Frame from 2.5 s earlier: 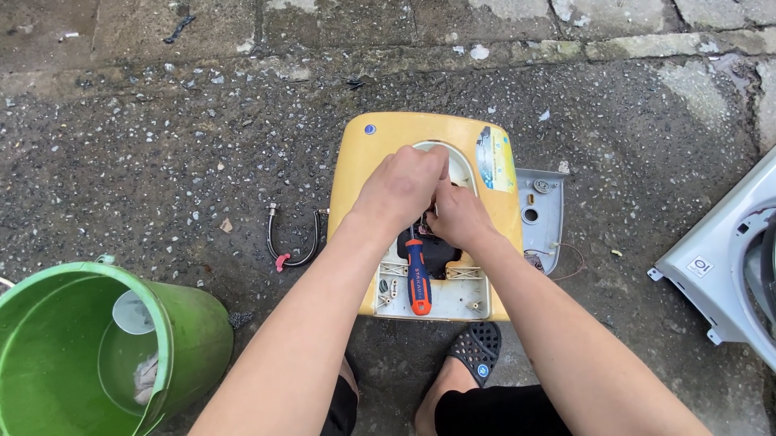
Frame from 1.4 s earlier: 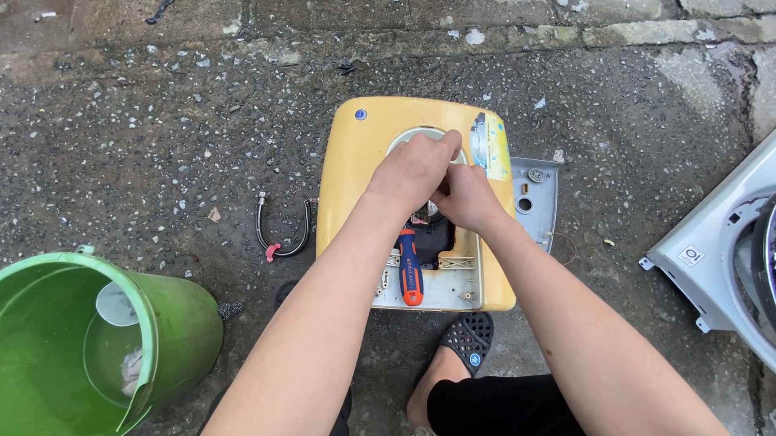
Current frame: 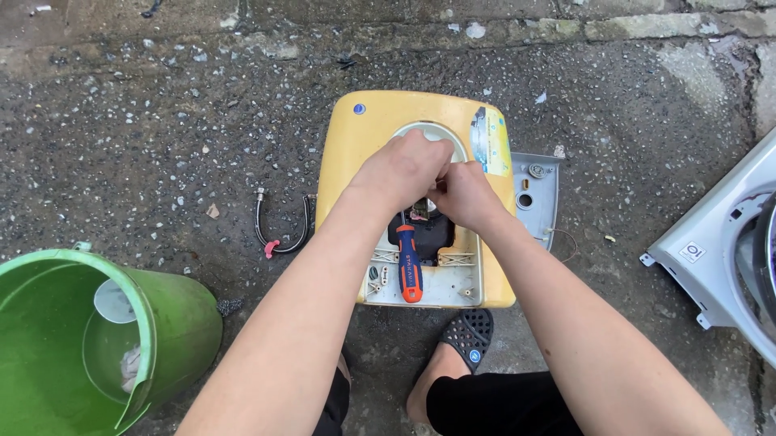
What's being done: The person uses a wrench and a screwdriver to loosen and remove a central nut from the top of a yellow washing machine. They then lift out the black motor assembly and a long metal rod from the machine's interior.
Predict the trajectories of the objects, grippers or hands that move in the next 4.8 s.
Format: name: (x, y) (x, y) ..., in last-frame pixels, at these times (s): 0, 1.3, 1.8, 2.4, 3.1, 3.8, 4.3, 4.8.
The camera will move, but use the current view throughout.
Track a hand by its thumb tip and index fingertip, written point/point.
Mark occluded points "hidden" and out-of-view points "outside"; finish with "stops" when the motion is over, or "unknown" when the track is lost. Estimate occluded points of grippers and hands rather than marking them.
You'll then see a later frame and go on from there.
left hand: (431, 181)/(433, 174) (433, 180)/(426, 163) (438, 183)/(425, 163) (436, 165)/(428, 156) (434, 163)/(426, 145) (432, 177)/(428, 162) stops
right hand: (430, 192)/(432, 194) (425, 191)/(431, 191) (429, 194)/(439, 198) (435, 192)/(443, 197) (438, 209)/(425, 182) (420, 211)/(433, 194) (419, 192)/(442, 197) (420, 189)/(439, 198)

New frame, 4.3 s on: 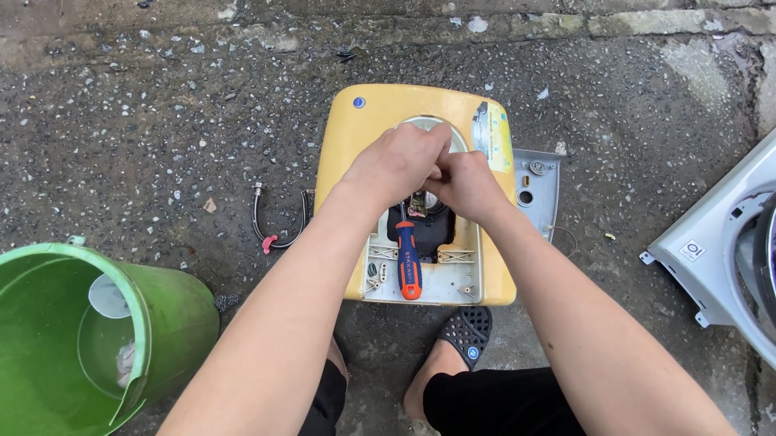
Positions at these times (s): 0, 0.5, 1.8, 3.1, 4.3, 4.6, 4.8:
left hand: (435, 176)/(432, 153) (437, 174)/(433, 158) (433, 140)/(426, 131) (434, 176)/(427, 151) (438, 176)/(429, 150) (448, 159)/(440, 135) (443, 173)/(441, 153)
right hand: (422, 186)/(445, 191) (423, 182)/(442, 192) (425, 218)/(428, 193) (426, 183)/(436, 191) (425, 183)/(433, 183) (432, 171)/(445, 168) (430, 181)/(442, 180)

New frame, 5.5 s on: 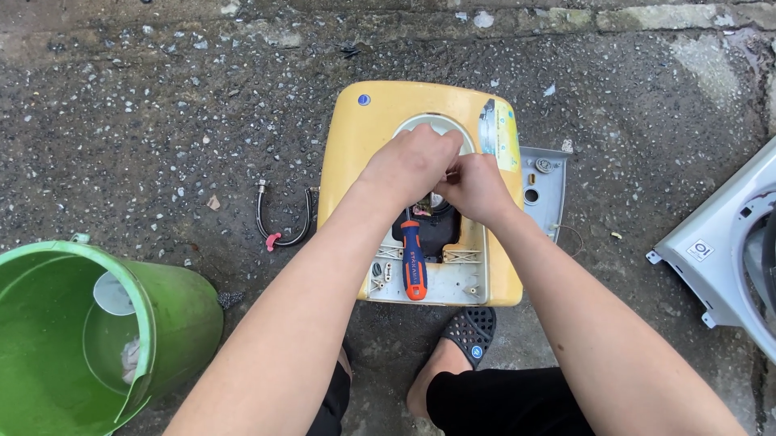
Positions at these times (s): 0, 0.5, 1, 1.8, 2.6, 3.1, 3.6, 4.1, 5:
left hand: (440, 173)/(440, 159) (441, 172)/(441, 154) (452, 160)/(444, 146) (438, 172)/(437, 162) (442, 170)/(438, 152) (434, 161)/(426, 150) (439, 177)/(433, 168) (443, 168)/(439, 158) (445, 176)/(435, 153)
right hand: (434, 185)/(436, 182) (433, 182)/(435, 176) (438, 178)/(447, 178) (432, 185)/(435, 178) (433, 181)/(439, 174) (433, 216)/(436, 196) (447, 196)/(452, 185) (434, 197)/(448, 196) (434, 184)/(448, 194)

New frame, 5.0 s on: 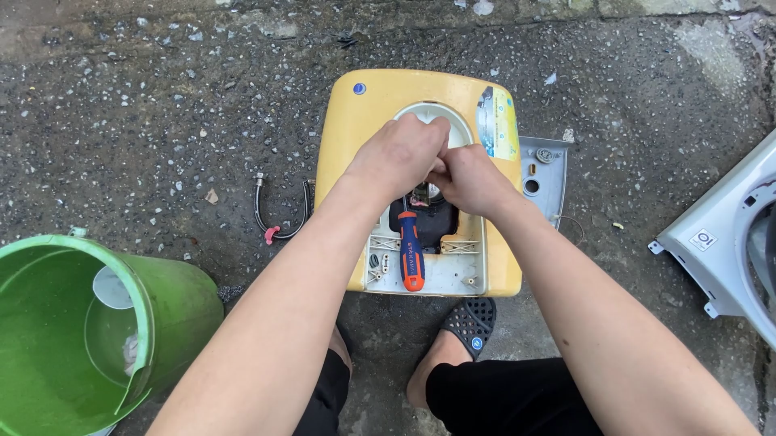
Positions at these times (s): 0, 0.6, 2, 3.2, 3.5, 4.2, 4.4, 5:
left hand: (440, 170)/(430, 147) (443, 150)/(438, 137) (440, 165)/(429, 149) (430, 152)/(420, 144) (436, 163)/(430, 151) (426, 152)/(424, 146) (430, 161)/(427, 155) (436, 170)/(434, 161)
right hand: (429, 178)/(443, 188) (428, 164)/(437, 168) (430, 179)/(447, 186) (436, 223)/(432, 193) (436, 223)/(428, 196) (431, 228)/(423, 189) (430, 223)/(427, 193) (441, 223)/(445, 204)

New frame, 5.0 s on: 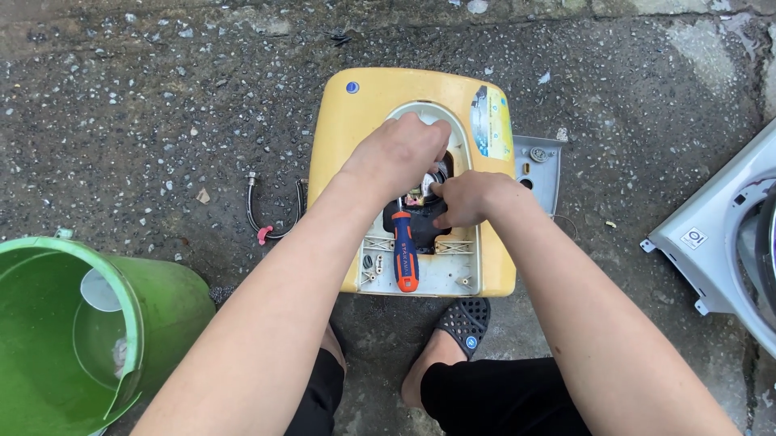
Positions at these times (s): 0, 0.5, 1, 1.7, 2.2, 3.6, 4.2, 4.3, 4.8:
small metal wrench: (429, 172) (428, 172) (435, 169) (413, 170) hidden (421, 175) stops
left hand: (431, 167)/(430, 157) (434, 164)/(428, 150) (452, 152)/(440, 133) (416, 167)/(414, 155) (425, 160)/(424, 150) (427, 165)/(423, 154) (427, 164)/(422, 157) (426, 165)/(421, 157) (432, 158)/(422, 139)
right hand: (437, 220)/(441, 200) (435, 222)/(440, 202) (437, 219)/(439, 192) (432, 208)/(425, 186) (423, 174)/(427, 165) (431, 205)/(431, 192) (430, 185)/(434, 173) (422, 186)/(430, 171) (423, 173)/(431, 180)

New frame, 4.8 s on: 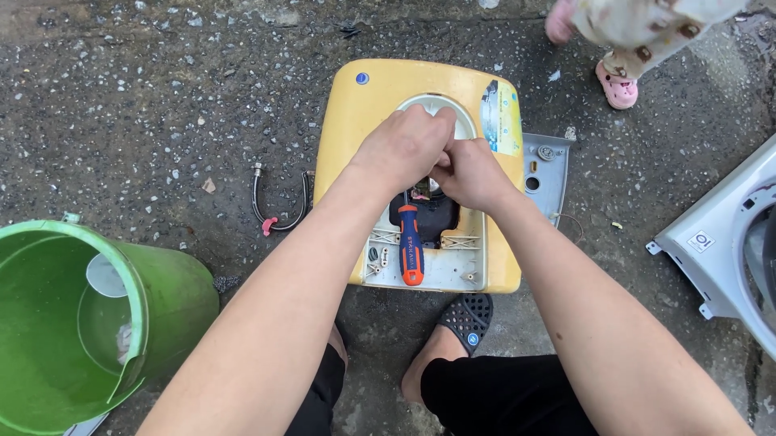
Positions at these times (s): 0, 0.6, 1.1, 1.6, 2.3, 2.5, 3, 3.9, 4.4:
right hand: (433, 171)/(441, 178) (430, 200)/(429, 176) (431, 217)/(441, 191) (432, 176)/(451, 175) (438, 171)/(445, 173) stops

